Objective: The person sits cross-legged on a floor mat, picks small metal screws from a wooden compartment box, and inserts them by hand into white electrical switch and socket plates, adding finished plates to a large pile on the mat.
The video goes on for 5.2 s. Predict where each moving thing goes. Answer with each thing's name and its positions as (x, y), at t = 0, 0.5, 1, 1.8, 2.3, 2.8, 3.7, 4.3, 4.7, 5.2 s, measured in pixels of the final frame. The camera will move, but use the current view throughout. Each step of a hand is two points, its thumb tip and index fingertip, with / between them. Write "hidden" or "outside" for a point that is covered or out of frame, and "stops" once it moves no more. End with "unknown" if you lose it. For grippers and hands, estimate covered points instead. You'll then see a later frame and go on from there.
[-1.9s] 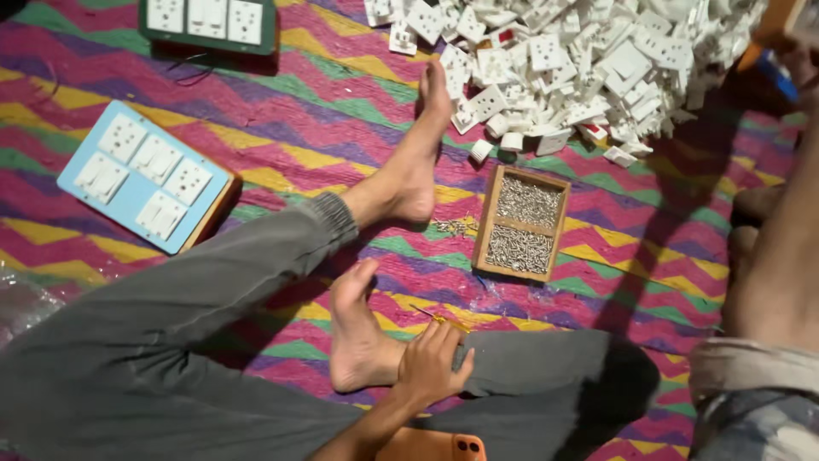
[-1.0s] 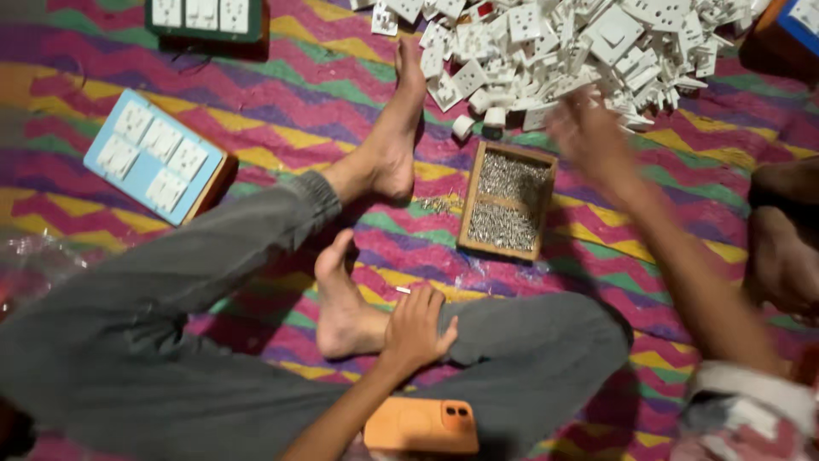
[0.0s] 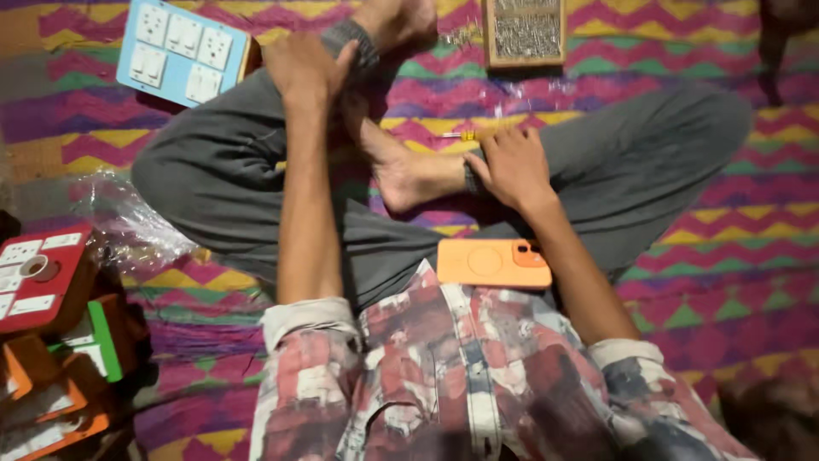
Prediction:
left hand: (358, 43)/(310, 50) (481, 113)/(455, 110) (479, 136)/(452, 125) (485, 131)/(454, 127) (488, 140)/(460, 132) (490, 126)/(460, 115) (498, 135)/(467, 125) (489, 141)/(461, 134) stops
right hand: (467, 159)/(482, 139) (458, 199)/(479, 166) (515, 100)/(530, 94) (585, 41)/(574, 38) (502, 117)/(528, 103) (477, 76)/(474, 60) (500, 74)/(501, 59) (508, 88)/(511, 73) (522, 99)/(522, 97) (532, 133)/(528, 128)

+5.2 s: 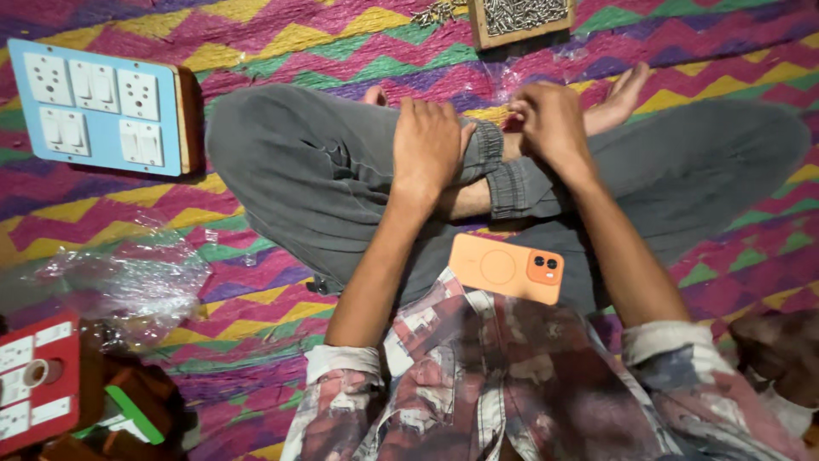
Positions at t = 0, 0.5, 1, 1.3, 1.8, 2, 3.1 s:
left hand: (475, 129)/(440, 120) (473, 111)/(438, 98) (473, 86)/(435, 65) (469, 90)/(447, 75) (461, 98)/(425, 96) (452, 94)/(418, 106) (465, 113)/(436, 134)

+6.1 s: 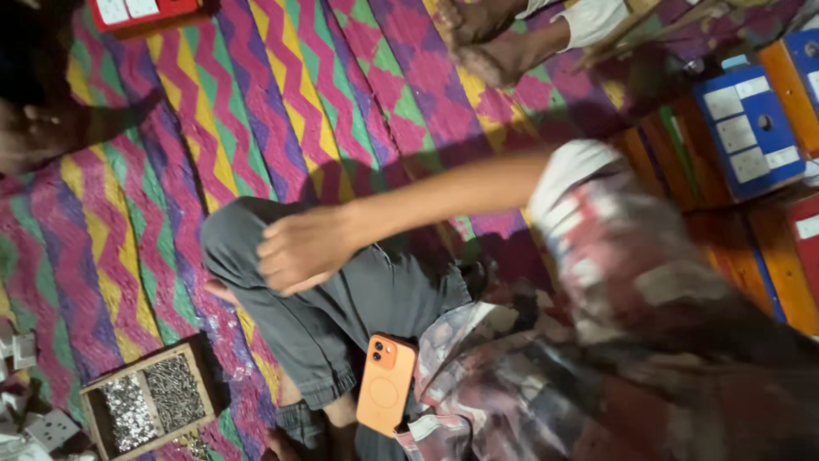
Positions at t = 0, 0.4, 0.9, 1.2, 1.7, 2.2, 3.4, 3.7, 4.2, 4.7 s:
right hand: (285, 297)/(289, 276) (243, 280)/(271, 269) (240, 280)/(267, 270) (242, 274)/(268, 266) (244, 320)/(264, 316) (231, 435)/(219, 440) (200, 384)/(197, 378) (237, 366)/(239, 366) (229, 399)/(230, 400) (226, 411)/(215, 411)

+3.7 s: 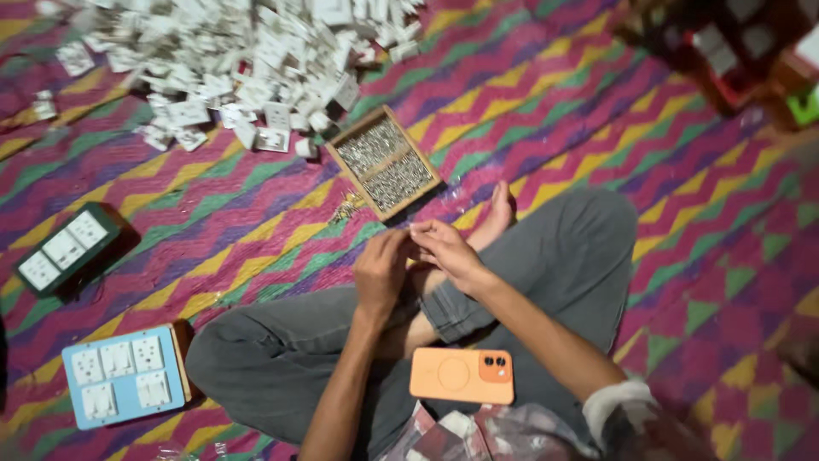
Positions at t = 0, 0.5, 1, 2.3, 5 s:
left hand: (406, 245)/(403, 230) (383, 240)/(386, 231) (390, 247)/(396, 250) (387, 224)/(392, 235) (281, 235)/(300, 240)
right hand: (417, 233)/(414, 233) (397, 239)/(392, 237) (401, 246)/(403, 238) (394, 231)/(396, 225) unknown

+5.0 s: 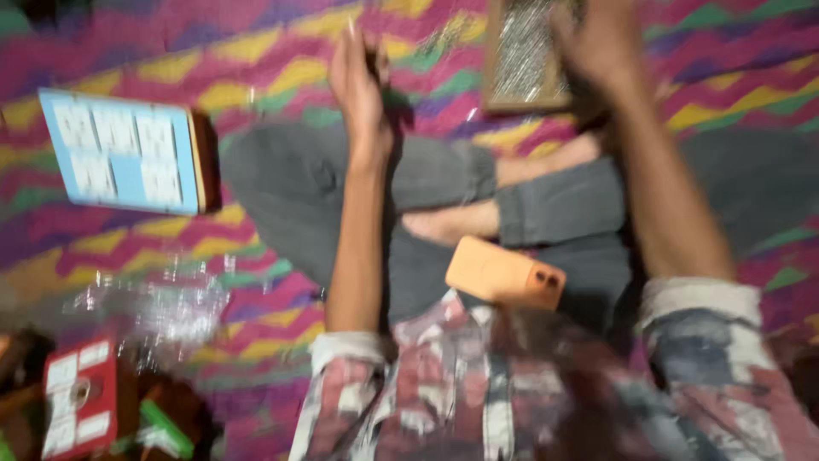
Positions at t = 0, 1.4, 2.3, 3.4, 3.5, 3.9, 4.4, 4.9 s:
small metal screw: hidden hidden (527, 121) (530, 112) (527, 112) (528, 109) stops
left hand: (350, 30)/(371, 47) (384, 42)/(397, 61) (536, 141)/(532, 118) (531, 112)/(526, 121) (528, 110)/(524, 128) (523, 106)/(521, 135) (522, 107)/(518, 113) (519, 97)/(516, 114)

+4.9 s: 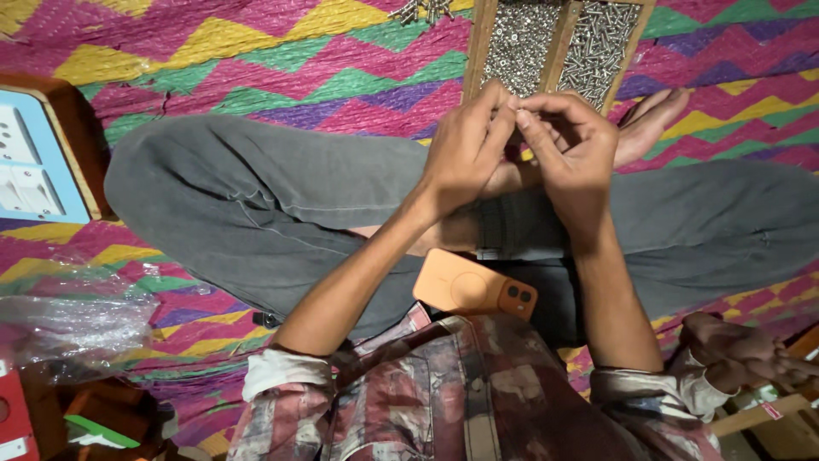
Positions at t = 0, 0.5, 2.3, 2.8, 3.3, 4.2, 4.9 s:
small metal screw: (517, 104) (498, 78) hidden hidden hidden hidden hidden
left hand: (513, 101)/(505, 114) (501, 84)/(499, 121) (423, 36)/(409, 8) unknown
right hand: (522, 117)/(523, 106) (566, 92)/(564, 86) (585, 74)/(605, 69) (565, 67)/(577, 62) (427, 43)/(427, 31) outside outside

